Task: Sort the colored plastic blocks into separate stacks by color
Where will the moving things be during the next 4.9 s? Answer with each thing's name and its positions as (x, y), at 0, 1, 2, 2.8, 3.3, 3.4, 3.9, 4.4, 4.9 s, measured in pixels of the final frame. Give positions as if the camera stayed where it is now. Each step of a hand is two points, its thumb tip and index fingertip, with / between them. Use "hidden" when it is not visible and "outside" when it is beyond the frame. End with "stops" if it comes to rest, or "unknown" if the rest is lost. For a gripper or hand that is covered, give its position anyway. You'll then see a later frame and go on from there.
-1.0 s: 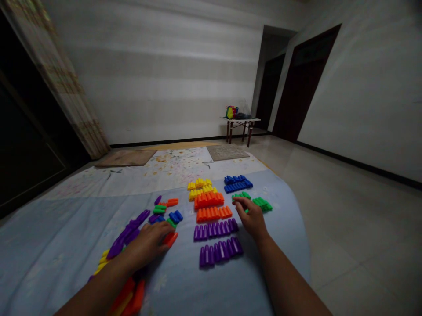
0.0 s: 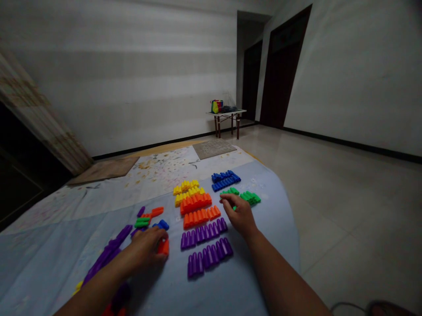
blue plastic block: (162, 226) (162, 226) (170, 238) (167, 244) (188, 205) (195, 196) (213, 174) (220, 169) hidden
left hand: (164, 253)/(169, 243) (214, 219)/(210, 206) (166, 239)/(168, 233) (162, 256)/(168, 237) (188, 213)/(187, 201) (195, 204)/(193, 192) (215, 177)/(211, 171) (222, 172)/(218, 166) (221, 169)/(214, 163)
right hand: (225, 201)/(220, 197) (225, 203)/(220, 199) (221, 207)/(217, 203) (221, 206)/(215, 203) stops

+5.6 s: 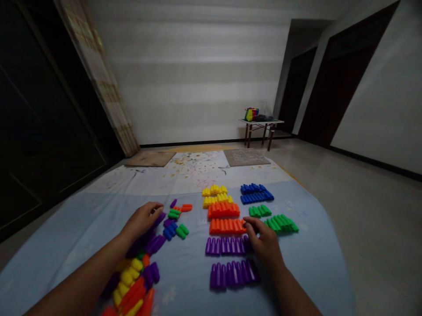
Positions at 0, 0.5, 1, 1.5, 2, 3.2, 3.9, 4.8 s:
purple plastic block: hidden hidden hidden hidden (137, 240) (152, 216) (157, 224) (195, 260)
pile of mixed colored blocks: (134, 281) (132, 287) (159, 258) (155, 251) (158, 249) stops
left hand: (165, 208)/(165, 208) outside/(115, 277) (167, 275)/(162, 237) (168, 219)/(167, 206) (115, 245)/(126, 231) (156, 221)/(160, 214) (163, 225)/(170, 217) (195, 270)/(201, 247)

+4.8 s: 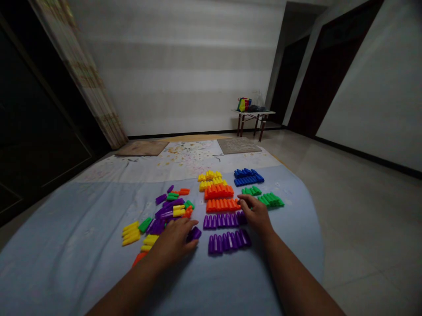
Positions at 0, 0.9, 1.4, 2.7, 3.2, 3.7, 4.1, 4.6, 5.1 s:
purple plastic block: (194, 234) (191, 238) (194, 242) (240, 214) hidden hidden hidden hidden hidden
orange plastic block: (189, 212) (189, 212) (189, 212) (189, 212) (189, 212) (189, 212) (186, 215) (190, 231) (189, 233)
left hand: (194, 242)/(199, 224) (197, 233)/(199, 223) (188, 256)/(198, 231) (243, 217)/(237, 203) (167, 214)/(167, 212) (157, 220)/(159, 220) stops
right hand: (242, 201)/(237, 199) (244, 200)/(240, 196) (253, 194)/(249, 191) (253, 193)/(249, 190) (241, 212)/(240, 204) (237, 210)/(236, 204) (192, 217)/(186, 207) (191, 227)/(188, 225) (183, 244)/(186, 226)

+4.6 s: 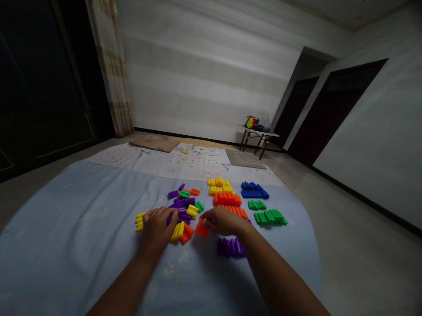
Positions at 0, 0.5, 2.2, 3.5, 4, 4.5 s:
orange plastic block: (202, 228) (200, 231) (236, 197) hidden hidden hidden
yellow plastic block: (178, 231) (178, 231) (178, 231) (178, 231) (179, 229) (209, 226)
left hand: (178, 213)/(178, 215) (178, 213)/(177, 214) (171, 214)/(172, 213) (173, 212)/(174, 213) (184, 231)/(188, 217) (206, 233)/(209, 215)
right hand: (206, 224)/(200, 222) (195, 239)/(198, 224) (242, 201)/(236, 191) unknown

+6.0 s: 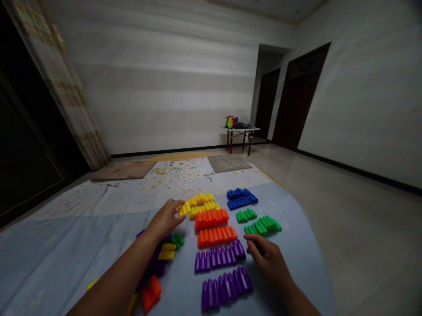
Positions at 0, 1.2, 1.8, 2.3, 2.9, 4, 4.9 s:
yellow plastic block: (184, 209) (195, 201) hidden hidden hidden hidden hidden
yellow plastic block: (167, 252) (167, 252) (167, 252) (167, 252) (177, 249) (179, 261) (192, 199)
left hand: (185, 215)/(186, 204) (193, 212)/(196, 206) (182, 208)/(183, 204) (164, 250)/(168, 243) (175, 255)/(177, 253) (175, 271)/(181, 256) (189, 202)/(192, 193)
right hand: (249, 243)/(243, 239) (249, 241)/(244, 238) (249, 244)/(244, 239) (248, 246)/(244, 241) (249, 247)/(244, 241) (238, 219)/(235, 216) (236, 227)/(230, 225)

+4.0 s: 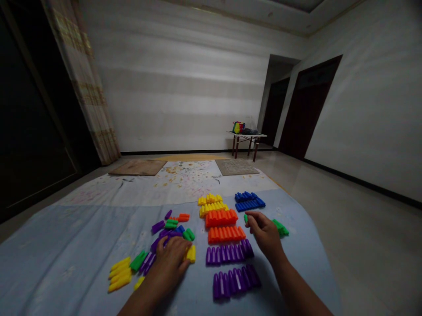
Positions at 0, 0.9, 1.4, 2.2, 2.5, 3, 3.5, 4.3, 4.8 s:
yellow plastic block: (191, 253) (202, 198) (203, 198) hidden hidden hidden hidden hidden hidden
yellow plastic block: (120, 274) (120, 274) (120, 274) (120, 274) (122, 276) (132, 257) (171, 231) (180, 237) (185, 237)
left hand: (187, 261)/(193, 248) (200, 200)/(202, 192) (200, 199)/(199, 191) (133, 258)/(131, 252) (122, 287)/(130, 259) (139, 258)/(140, 253) (172, 231)/(171, 219) (178, 233)/(181, 231) (186, 232)/(180, 231)
right hand: (249, 217)/(246, 215) (246, 225)/(240, 223) (246, 226)/(240, 223) (244, 232)/(240, 229) stops

